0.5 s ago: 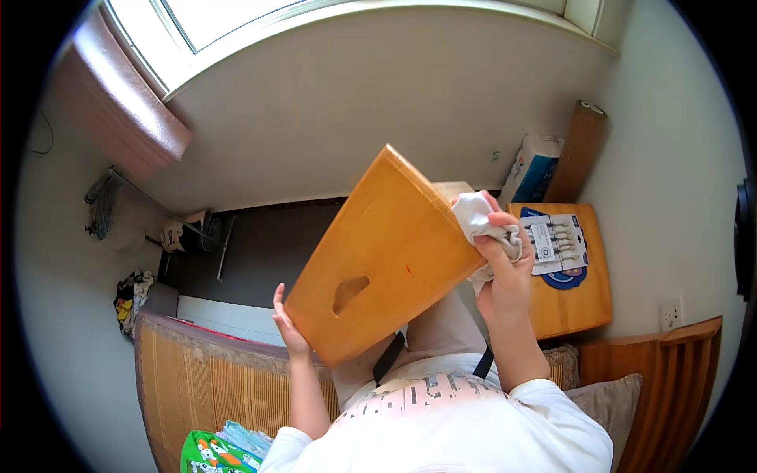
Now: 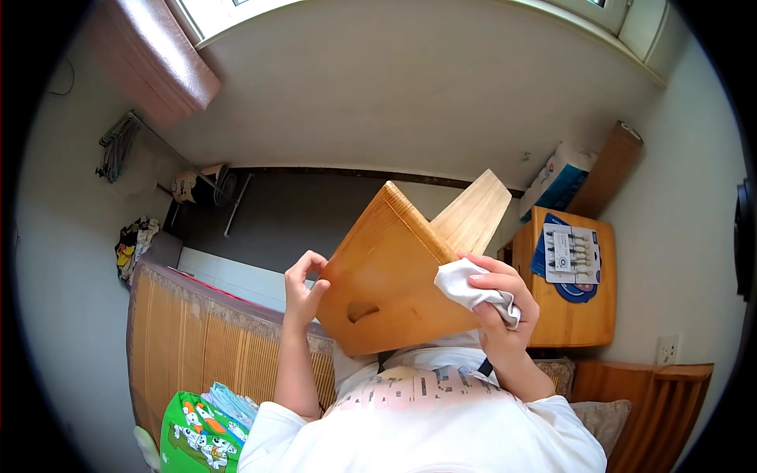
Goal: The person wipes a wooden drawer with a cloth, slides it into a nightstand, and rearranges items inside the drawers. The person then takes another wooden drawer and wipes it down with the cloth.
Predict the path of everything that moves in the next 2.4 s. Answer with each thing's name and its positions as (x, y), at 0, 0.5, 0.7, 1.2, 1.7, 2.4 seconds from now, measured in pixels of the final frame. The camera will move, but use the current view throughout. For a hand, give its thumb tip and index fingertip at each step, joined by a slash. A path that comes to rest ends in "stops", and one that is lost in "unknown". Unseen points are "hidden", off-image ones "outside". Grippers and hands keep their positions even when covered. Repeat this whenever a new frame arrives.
wooden drawer: (396, 272) (416, 293) (404, 283) (397, 298) (406, 265) (404, 283)
white cloth: (473, 292) (428, 236) (430, 257) (386, 241) (526, 300) (532, 294)
left hand: (320, 275)/(325, 272) (397, 265)/(375, 267) (371, 248)/(358, 258) (359, 258)/(349, 265) (351, 234)/(342, 248) (417, 246)/(388, 215)
right hand: (471, 300)/(474, 280) (444, 268)/(429, 219) (450, 289)/(430, 243) (423, 268)/(380, 222) (511, 314)/(521, 278) (514, 287)/(520, 265)

